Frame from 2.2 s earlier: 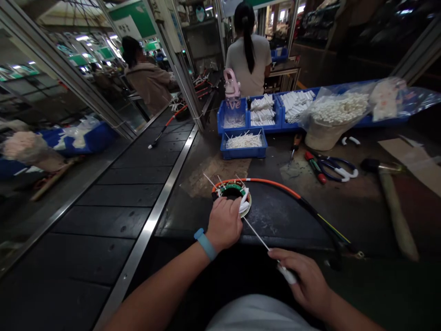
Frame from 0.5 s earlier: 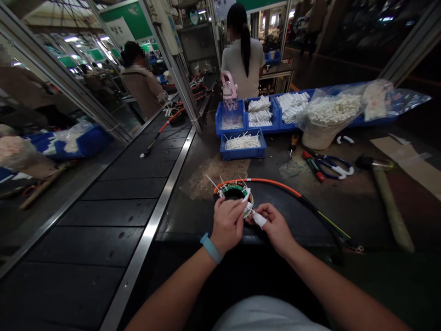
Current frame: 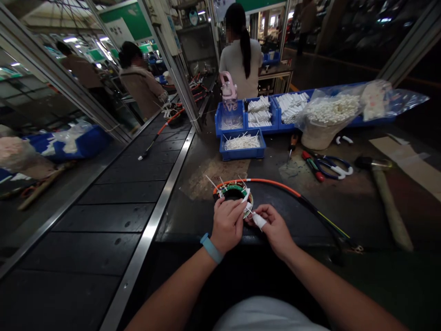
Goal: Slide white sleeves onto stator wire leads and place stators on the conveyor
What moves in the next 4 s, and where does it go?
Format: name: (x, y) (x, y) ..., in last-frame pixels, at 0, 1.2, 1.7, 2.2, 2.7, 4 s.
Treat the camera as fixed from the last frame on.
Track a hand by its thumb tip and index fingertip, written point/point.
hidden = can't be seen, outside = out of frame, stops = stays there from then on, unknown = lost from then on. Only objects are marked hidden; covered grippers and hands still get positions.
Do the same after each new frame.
white zip tie: (249, 211) (245, 210) (244, 204) (244, 208) (241, 199) (236, 189)
left hand: (242, 214)/(249, 205) (241, 214)/(243, 197) (240, 214)/(242, 210) (246, 214)/(240, 212) (242, 223)/(239, 202) (235, 214)/(244, 202)
right hand: (252, 218)/(256, 214) (247, 219)/(253, 221) (248, 200)/(240, 196) (243, 203)/(243, 206) (245, 194)/(241, 195) (263, 218)/(244, 205)

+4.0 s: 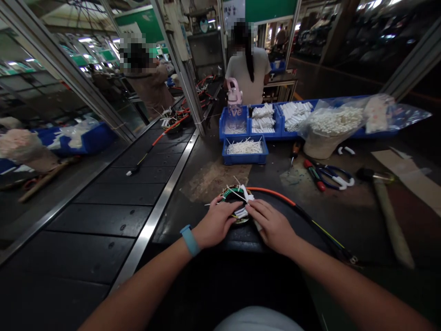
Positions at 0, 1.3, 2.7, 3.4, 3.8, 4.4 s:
white zip tie: hidden (356, 121) (252, 234) (243, 222) stops
left hand: (234, 219)/(244, 207) (242, 217)/(246, 210) (239, 222)/(245, 201) (239, 219)/(241, 198) (240, 221)/(247, 214) (240, 222)/(248, 215)
right hand: (262, 224)/(244, 209) (347, 126)/(351, 119) (274, 274)/(264, 273) (249, 225)/(249, 222) (251, 236)/(252, 227) (251, 234)/(254, 225)

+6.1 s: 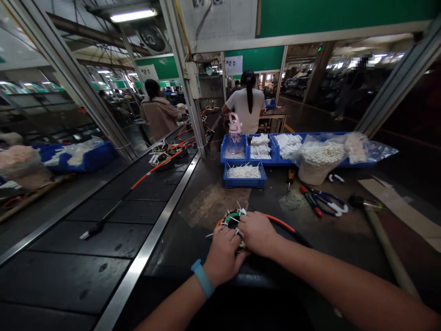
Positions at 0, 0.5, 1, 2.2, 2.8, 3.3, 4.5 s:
stator with orange cable: (234, 228) (240, 233) stops
white zip tie: hidden hidden (343, 154) (270, 282) (266, 278) (263, 279) (250, 248)
left hand: (249, 252)/(244, 247) (245, 250)/(241, 251) (245, 251)/(245, 242) (252, 253)/(249, 246) (247, 254)/(251, 239) (246, 254)/(251, 238) (244, 251)/(255, 245)
right hand: (240, 233)/(243, 236) (329, 168)/(330, 159) (340, 157)/(338, 151) outside outside outside (251, 253)/(254, 253)

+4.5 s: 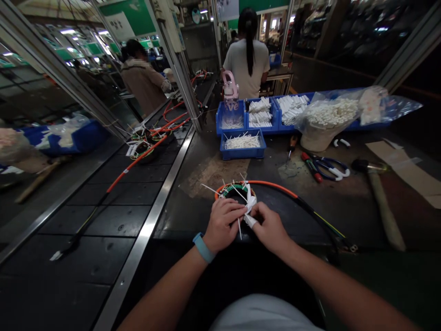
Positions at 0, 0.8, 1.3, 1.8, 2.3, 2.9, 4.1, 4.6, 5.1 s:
blue-handled scissors: (327, 166) (327, 166) (327, 166) (326, 165) (355, 174) (275, 213) (263, 196) (250, 194) (255, 195)
white zip tie: (245, 213) (241, 211) (240, 205) (235, 202) hidden hidden hidden hidden hidden
left hand: (240, 216)/(250, 211) (245, 221)/(242, 212) (249, 220)/(240, 216) (238, 223)/(235, 219) (240, 224)/(238, 218) (241, 203)/(240, 205) (222, 186)/(223, 170) (222, 186)/(227, 187) (195, 175)/(199, 171)
right hand: (247, 217)/(250, 217) (245, 214)/(245, 214) (241, 203)/(243, 206) (331, 171)/(328, 161) (341, 171)/(330, 173) (278, 205)/(273, 207) (271, 193)/(262, 187) (262, 190)/(255, 188) (271, 190)/(261, 186)

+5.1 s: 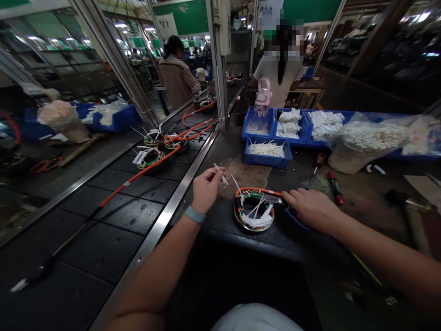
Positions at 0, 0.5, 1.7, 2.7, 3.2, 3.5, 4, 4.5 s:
blue-handled scissors: (287, 204) (276, 205) (285, 231) (307, 184) (322, 187) stops
left hand: (224, 172)/(226, 169) (242, 185)/(245, 189) (251, 199)/(249, 203) (268, 225)/(269, 209) (264, 224)/(266, 217) (318, 310)/(322, 268) (277, 219)/(274, 208) (263, 213)/(257, 222)
right hand: (294, 202)/(283, 196) (279, 203)/(273, 200) (294, 228)/(283, 224) (311, 188)/(304, 181) (316, 202)/(312, 203) (315, 169)/(309, 170) (309, 147)/(299, 159) (300, 165)/(290, 174)

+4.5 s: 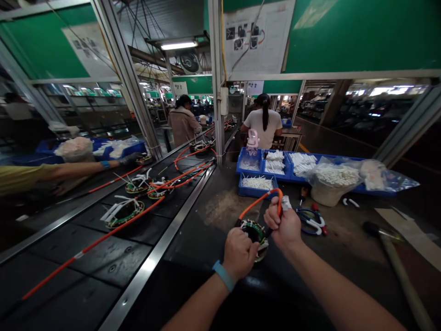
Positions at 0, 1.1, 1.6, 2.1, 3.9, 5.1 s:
stator with orange cable: (250, 239) (207, 212) (239, 232) (241, 232) (224, 193) (221, 175)
left hand: (257, 241)/(252, 252) (181, 213)/(199, 206) (244, 236)/(242, 242) (248, 247)/(250, 242) (227, 207)/(227, 189) (175, 167)/(172, 166)

